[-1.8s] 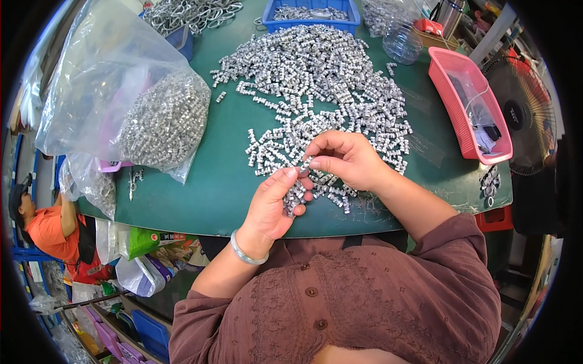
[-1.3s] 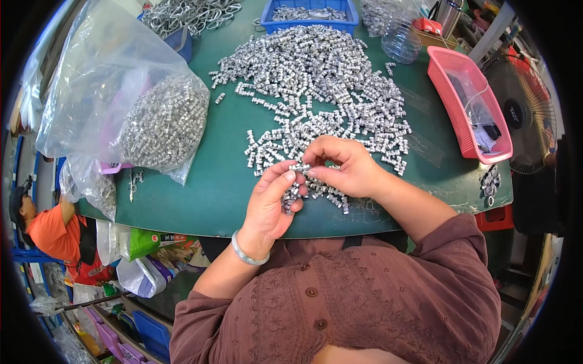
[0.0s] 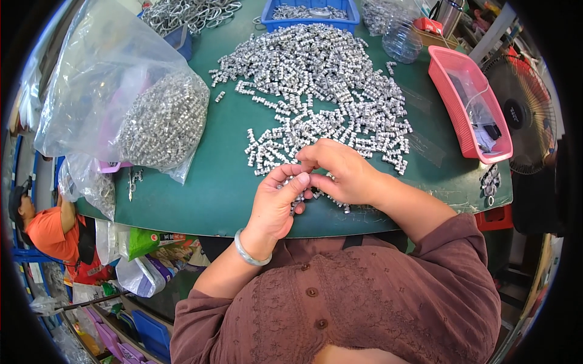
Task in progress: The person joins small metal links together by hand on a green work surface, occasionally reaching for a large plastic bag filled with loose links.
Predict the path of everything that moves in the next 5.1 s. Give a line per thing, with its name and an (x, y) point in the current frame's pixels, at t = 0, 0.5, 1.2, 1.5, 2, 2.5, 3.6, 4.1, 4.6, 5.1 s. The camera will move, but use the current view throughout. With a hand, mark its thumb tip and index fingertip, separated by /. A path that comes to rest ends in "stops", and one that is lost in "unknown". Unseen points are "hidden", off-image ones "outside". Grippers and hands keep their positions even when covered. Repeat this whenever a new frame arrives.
handful of small metal links: (296, 197) (284, 189) (283, 193) (289, 192) (285, 185) (280, 185) (252, 176) (106, 158) hidden hidden
left hand: (299, 172)/(303, 169) (274, 165)/(286, 169) (281, 174)/(284, 163) (287, 170)/(291, 159) (275, 166)/(283, 168) (267, 167)/(279, 163) (240, 161)/(250, 158) (87, 145)/(93, 138) (42, 75)/(42, 76) (69, 75)/(72, 72)
right hand: (311, 178)/(300, 158) (313, 161)/(307, 150) (315, 160)/(316, 152) (307, 168)/(308, 163) (311, 167)/(305, 158) (314, 163)/(312, 157) (312, 166)/(311, 161) (320, 164)/(319, 158) (317, 163)/(316, 158) (316, 157)/(316, 154)

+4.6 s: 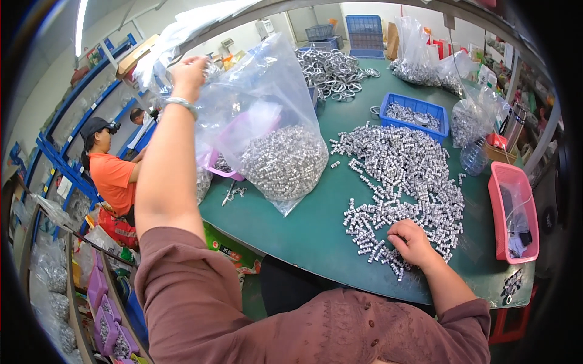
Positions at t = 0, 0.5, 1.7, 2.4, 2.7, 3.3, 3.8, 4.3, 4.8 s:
handful of small metal links: hidden hidden hidden hidden hidden (375, 222) (375, 225) (374, 229) (375, 242)
left hand: (210, 56)/(207, 56) (236, 77)/(236, 76) (380, 236)/(382, 220) (381, 239)/(383, 225) (384, 236)/(387, 225) (370, 218)/(376, 218) (379, 228)/(384, 227) (371, 220)/(378, 223) (380, 226)/(383, 228)
right hand: (392, 239)/(393, 235) (393, 234)/(393, 232) (398, 231)/(397, 227) (401, 235)/(401, 231) (396, 238)/(398, 233) (395, 240)/(398, 233) (389, 243)/(394, 231) (397, 237)/(397, 230) (391, 237)/(395, 223)

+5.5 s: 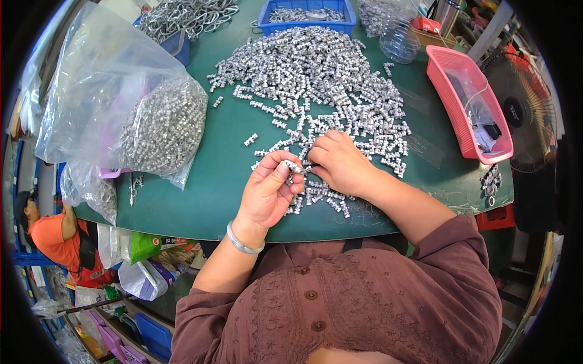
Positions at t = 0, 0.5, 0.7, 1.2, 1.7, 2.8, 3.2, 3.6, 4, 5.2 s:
handful of small metal links: (291, 171) (282, 172) (284, 181) (286, 178) (279, 182) (282, 176) (285, 184) (283, 182) (283, 181) (289, 187)
left hand: (283, 163)/(289, 158) (273, 159)/(281, 152) (282, 160)/(288, 156) (280, 162)/(289, 161) (274, 158)/(282, 161) (270, 160)/(281, 154) (283, 159)/(290, 157) (276, 159)/(287, 164) (277, 160)/(284, 155) (288, 160)/(296, 165)
right hand: (315, 171)/(314, 162) (317, 169)/(313, 159) (313, 167)/(309, 156) (314, 176)/(311, 166) (311, 171)/(311, 162) (317, 162)/(309, 149) (311, 168)/(306, 151) (317, 161)/(313, 152) (315, 159)/(312, 154) (318, 151)/(311, 134)

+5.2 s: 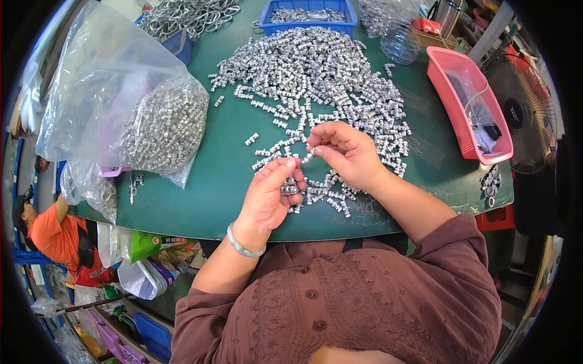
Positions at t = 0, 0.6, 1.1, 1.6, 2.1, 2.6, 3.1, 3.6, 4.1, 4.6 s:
small ribbed metal link: (309, 157) (295, 164) (295, 164) hidden hidden hidden hidden hidden hidden hidden
left hand: (289, 160)/(296, 164) (285, 162)/(298, 172) (284, 159)/(300, 171) (280, 171)/(291, 174) (286, 165)/(294, 164) (297, 163)/(301, 162) (282, 161)/(296, 166) (294, 164)/(297, 159) (294, 160)/(293, 157) (279, 159)/(286, 160)
right hand: (318, 150)/(311, 133) (318, 156)/(306, 147) (315, 162)/(302, 151) (318, 151)/(309, 135) (323, 157)/(317, 139) (311, 176)/(302, 152) (325, 158)/(323, 140) (315, 168)/(306, 149) (316, 169)/(304, 140) (330, 157)/(331, 145)

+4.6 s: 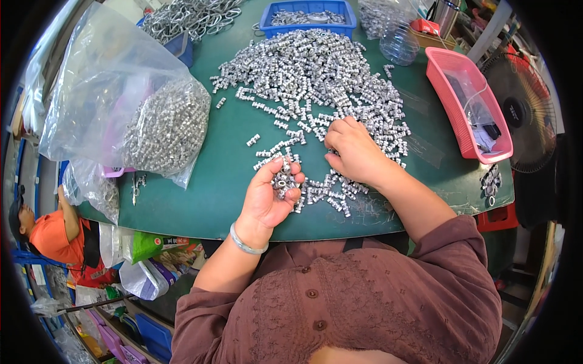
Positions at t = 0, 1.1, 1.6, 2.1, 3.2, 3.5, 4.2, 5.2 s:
handful of small metal links: (284, 180) (287, 181) (285, 180) (291, 182) (275, 188) (283, 188) (279, 182) (286, 189)
left hand: (280, 159)/(287, 160) (281, 158)/(291, 159) (277, 160)/(288, 155) (286, 157)/(292, 160) (266, 166)/(271, 160) (278, 162)/(283, 156) (269, 164)/(278, 159) (277, 161)/(284, 163)
right hand: (330, 157)/(331, 145) (324, 160)/(324, 143) (329, 150)/(324, 134) (319, 155)/(313, 141) (308, 144)/(309, 140) (299, 168)/(298, 160) (328, 153)/(321, 143) (308, 175)/(306, 160)

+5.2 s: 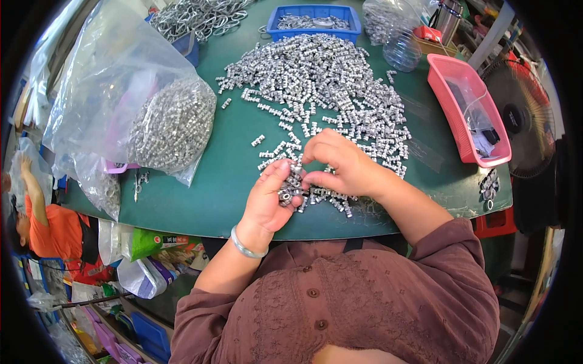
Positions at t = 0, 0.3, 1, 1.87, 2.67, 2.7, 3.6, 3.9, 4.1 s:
left hand: (283, 161)/(289, 163) (276, 160)/(284, 165) (295, 165)/(301, 164) (293, 169)/(297, 167) (296, 172)/(299, 167) (295, 172)/(298, 165) (294, 165)/(292, 156) (282, 161)/(291, 160) (277, 159)/(288, 160)
right hand: (313, 175)/(311, 160) (338, 168)/(330, 159) (318, 175)/(316, 163) (342, 156)/(335, 147) (327, 143)/(320, 128) (325, 141)/(320, 127) (311, 168)/(300, 156) (315, 169)/(310, 150) (316, 171)/(312, 156)

